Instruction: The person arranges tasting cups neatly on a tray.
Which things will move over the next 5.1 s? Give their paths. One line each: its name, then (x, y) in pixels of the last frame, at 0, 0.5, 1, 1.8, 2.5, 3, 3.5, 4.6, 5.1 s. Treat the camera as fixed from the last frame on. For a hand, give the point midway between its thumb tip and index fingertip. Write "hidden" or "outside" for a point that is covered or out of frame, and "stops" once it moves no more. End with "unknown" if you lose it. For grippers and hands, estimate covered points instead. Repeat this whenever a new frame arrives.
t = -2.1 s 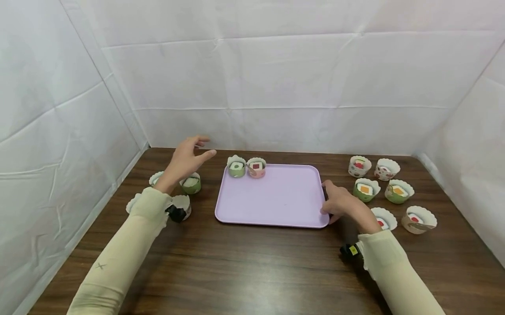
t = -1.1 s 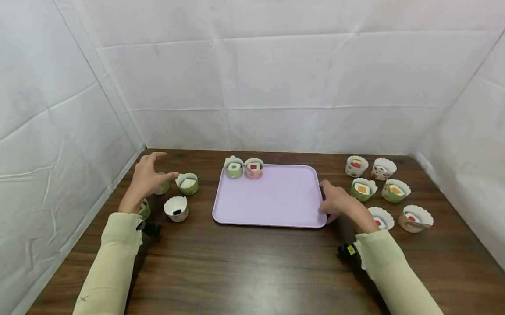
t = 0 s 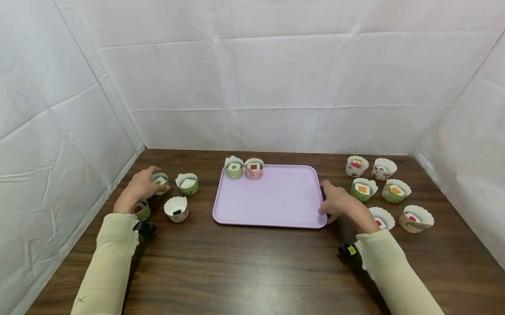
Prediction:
green patterned paper cup with green-centered sushi: (159, 184) (160, 183) (160, 182) (161, 175) (168, 165) (181, 163) (203, 160) (257, 167) (274, 165)
left hand: (170, 177) (170, 177) (170, 175) (171, 167) (176, 160) (191, 158) (212, 156) (265, 165) (279, 163)

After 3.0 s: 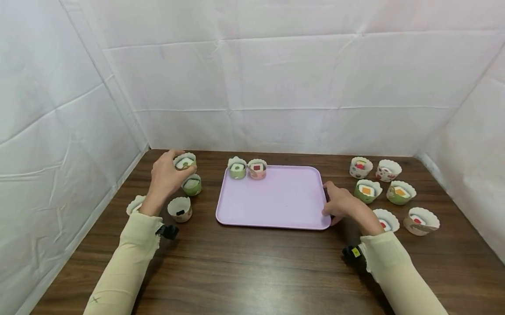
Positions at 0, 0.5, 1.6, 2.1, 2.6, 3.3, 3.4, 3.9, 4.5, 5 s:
green patterned paper cup with green-centered sushi: (185, 164) (207, 161) (260, 168) (277, 166) (280, 167) stops
left hand: (194, 158) (216, 157) (268, 166) (283, 163) (284, 165) (285, 166) stops

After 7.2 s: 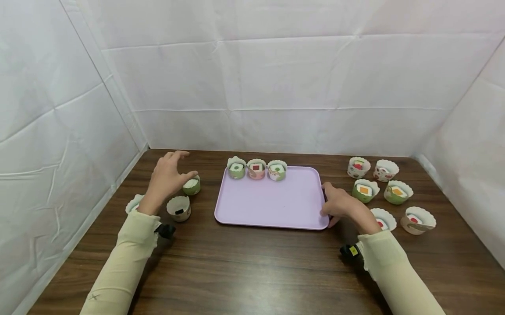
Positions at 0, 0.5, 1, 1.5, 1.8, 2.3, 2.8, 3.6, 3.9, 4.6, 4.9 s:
green paper cup with white sushi: (190, 185) (190, 185) (190, 185) (190, 184) (190, 184) (191, 184) (191, 182) (192, 179) (192, 177) (193, 177) (198, 177)
left hand: (197, 164) (197, 172) (198, 177) (199, 178) (200, 178) (201, 178) (200, 176) (199, 173) (200, 172) (201, 171) (205, 172)

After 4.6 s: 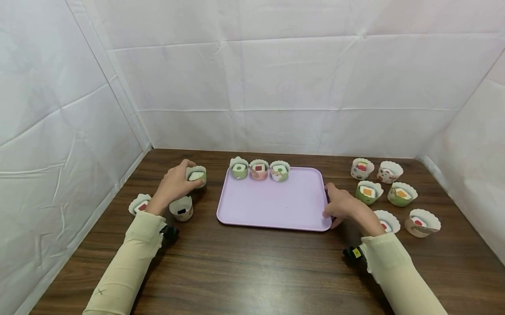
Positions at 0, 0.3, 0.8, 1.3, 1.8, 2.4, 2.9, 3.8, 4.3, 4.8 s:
green paper cup with white sushi: (196, 177) (200, 177) (214, 176) (242, 176) (275, 174) (300, 167) (303, 169) stops
left hand: (203, 172) (207, 172) (221, 171) (248, 172) (280, 170) (304, 166) (306, 168) (303, 171) (304, 170) (310, 169)

